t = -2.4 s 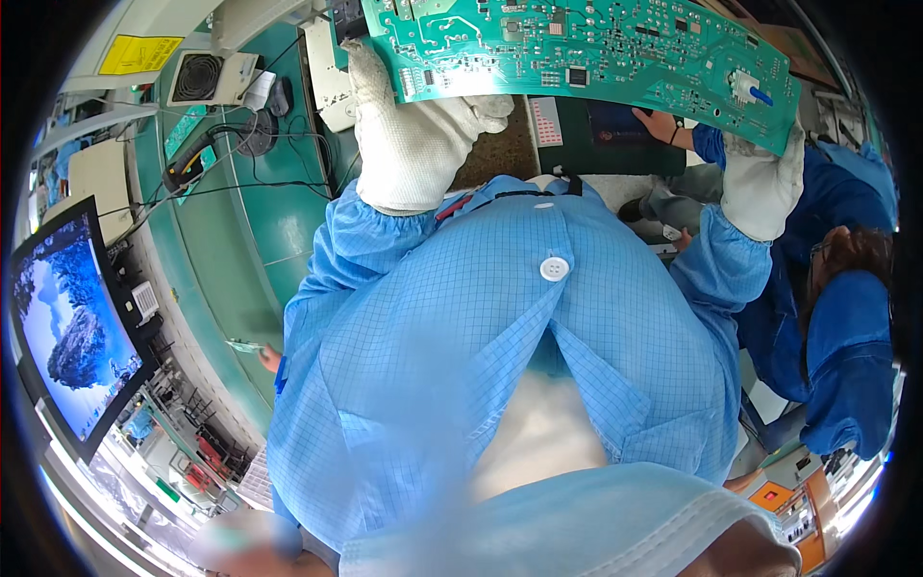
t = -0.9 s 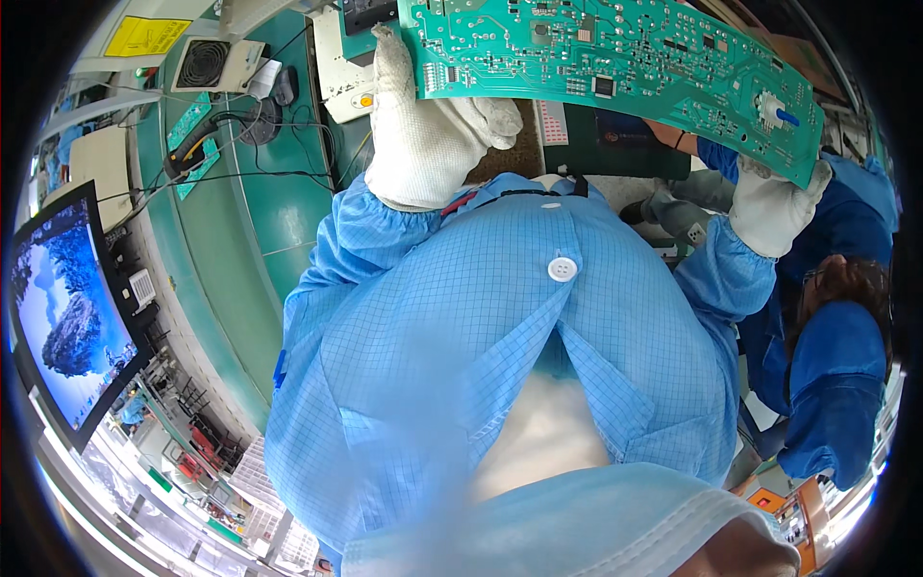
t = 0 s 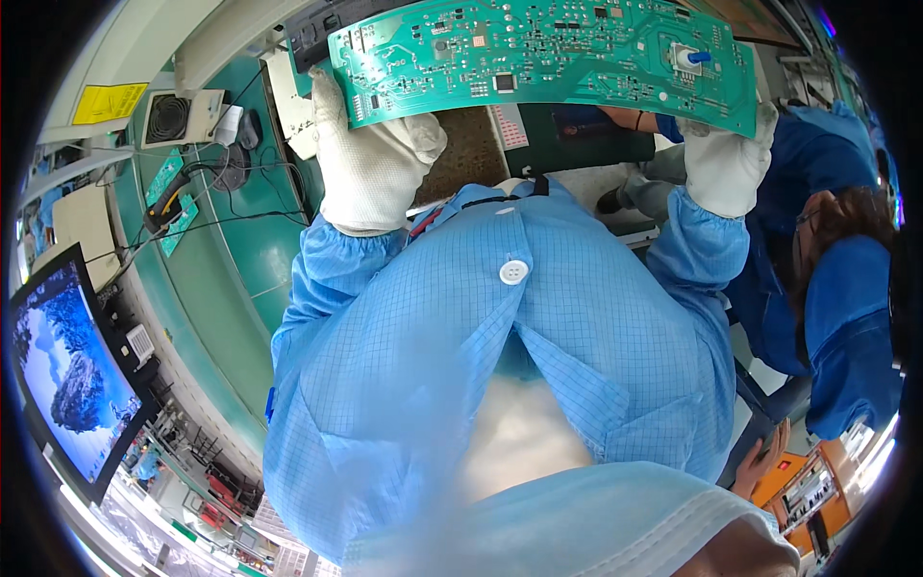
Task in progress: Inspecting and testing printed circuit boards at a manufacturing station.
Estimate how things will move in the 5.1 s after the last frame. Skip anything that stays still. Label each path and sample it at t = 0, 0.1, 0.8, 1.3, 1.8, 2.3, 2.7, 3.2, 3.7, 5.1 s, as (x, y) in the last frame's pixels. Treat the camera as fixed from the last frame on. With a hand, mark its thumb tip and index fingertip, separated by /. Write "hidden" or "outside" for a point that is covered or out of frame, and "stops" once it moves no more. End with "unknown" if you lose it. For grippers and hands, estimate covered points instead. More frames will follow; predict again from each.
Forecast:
long green circuit board with blue knob: (545, 52) (545, 53) (550, 58) (557, 62) (571, 69) (567, 64) (558, 55) (548, 51) (547, 53) (539, 58)
left hand: (302, 80)/(392, 53) (303, 78)/(393, 54) (313, 80)/(402, 59) (316, 79)/(407, 61) (327, 76)/(414, 66) (322, 75)/(411, 68) (313, 76)/(401, 62) (298, 86)/(388, 49) (290, 93)/(383, 49) (259, 126)/(366, 50)
right hand: (767, 111)/(742, 79) (763, 112)/(740, 82) (770, 126)/(729, 106) (772, 128)/(736, 90) (783, 150)/(736, 102) (782, 149)/(732, 98) (783, 131)/(739, 103) (774, 136)/(737, 82) (763, 127)/(730, 83) (762, 126)/(726, 80)

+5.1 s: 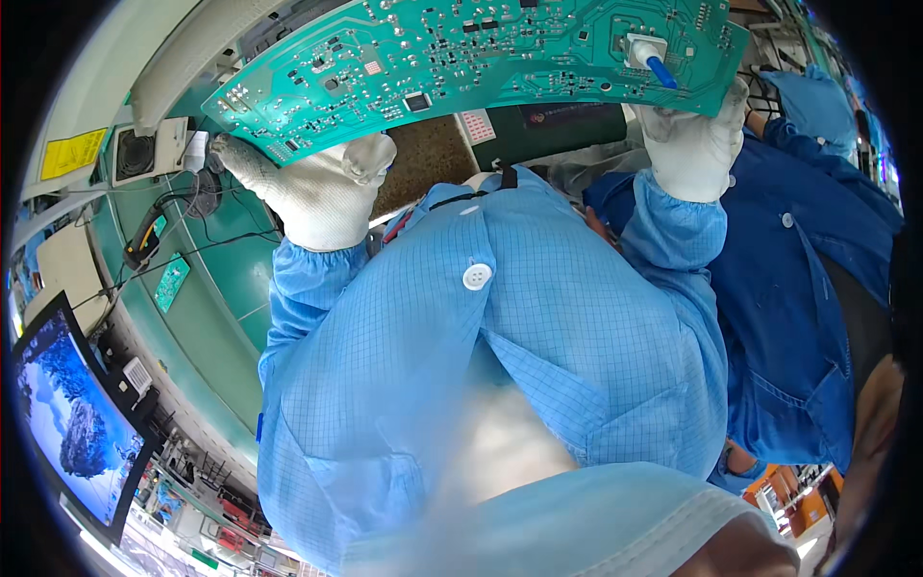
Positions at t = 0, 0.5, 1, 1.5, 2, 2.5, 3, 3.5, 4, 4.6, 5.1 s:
long green circuit board with blue knob: (483, 52) (483, 47) (485, 48) (485, 48) (486, 52) (487, 52) (489, 47) (497, 51) (504, 58) (498, 58) (493, 58)
left hand: (211, 161)/(307, 68) (226, 132)/(323, 63) (237, 122)/(332, 63) (239, 123)/(336, 67) (239, 120)/(342, 62) (237, 128)/(339, 66) (239, 126)/(339, 62) (239, 134)/(340, 68) (243, 136)/(338, 69) (245, 136)/(347, 70) (240, 140)/(333, 71)
right hand: (733, 96)/(691, 52) (735, 97)/(695, 52) (731, 100)/(691, 56) (734, 99)/(698, 61) (738, 101)/(697, 60) (735, 89)/(694, 50) (731, 97)/(692, 80) (708, 105)/(689, 87) (702, 122)/(683, 91) (654, 111)/(672, 81) (664, 110)/(671, 78)

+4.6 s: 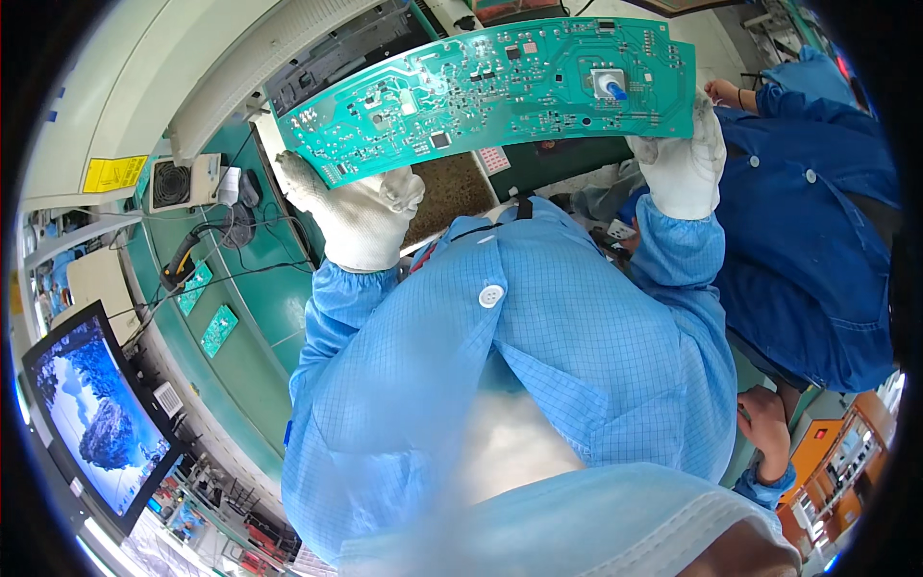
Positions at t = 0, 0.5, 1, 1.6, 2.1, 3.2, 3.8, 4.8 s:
long green circuit board with blue knob: (485, 88) (470, 90) (466, 88) (464, 87) (464, 91) (657, 123) (796, 160) (802, 174)
left hand: (276, 167)/(359, 109) (272, 170)/(349, 111) (271, 171)/(347, 110) (270, 172)/(345, 109) (263, 180)/(341, 112) (521, 107)/(546, 111) (728, 147)/(731, 141) (735, 165)/(732, 157)
right hand: (638, 117)/(651, 85) (648, 115)/(651, 83) (704, 109)/(675, 88) (678, 110)/(656, 86) (692, 102)/(662, 91) (676, 166)/(647, 159) (645, 238)/(632, 234) (686, 256)/(705, 272)

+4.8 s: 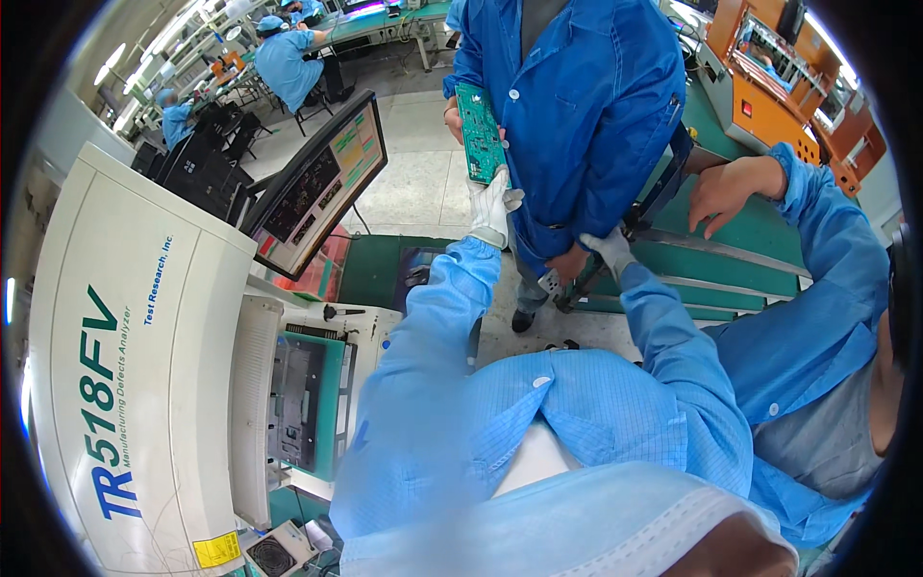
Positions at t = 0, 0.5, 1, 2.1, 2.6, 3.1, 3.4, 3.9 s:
long green circuit board with blue knob: (480, 133) (404, 71) (404, 71) (404, 71) hidden hidden hidden hidden
left hand: (500, 171)/(499, 167) (491, 211)/(502, 212) (532, 285)/(535, 277) (511, 328)/(514, 310) (482, 340)/(485, 333) (471, 348)/(478, 347) (471, 397)/(464, 395) (489, 465)/(483, 472)
right hand: (582, 235)/(605, 217) (573, 239)/(583, 229) (533, 243)/(527, 241) (514, 276)/(519, 281) (487, 327)/(479, 327) (488, 335)/(487, 329) (462, 311)/(453, 291) (436, 291)/(422, 271)

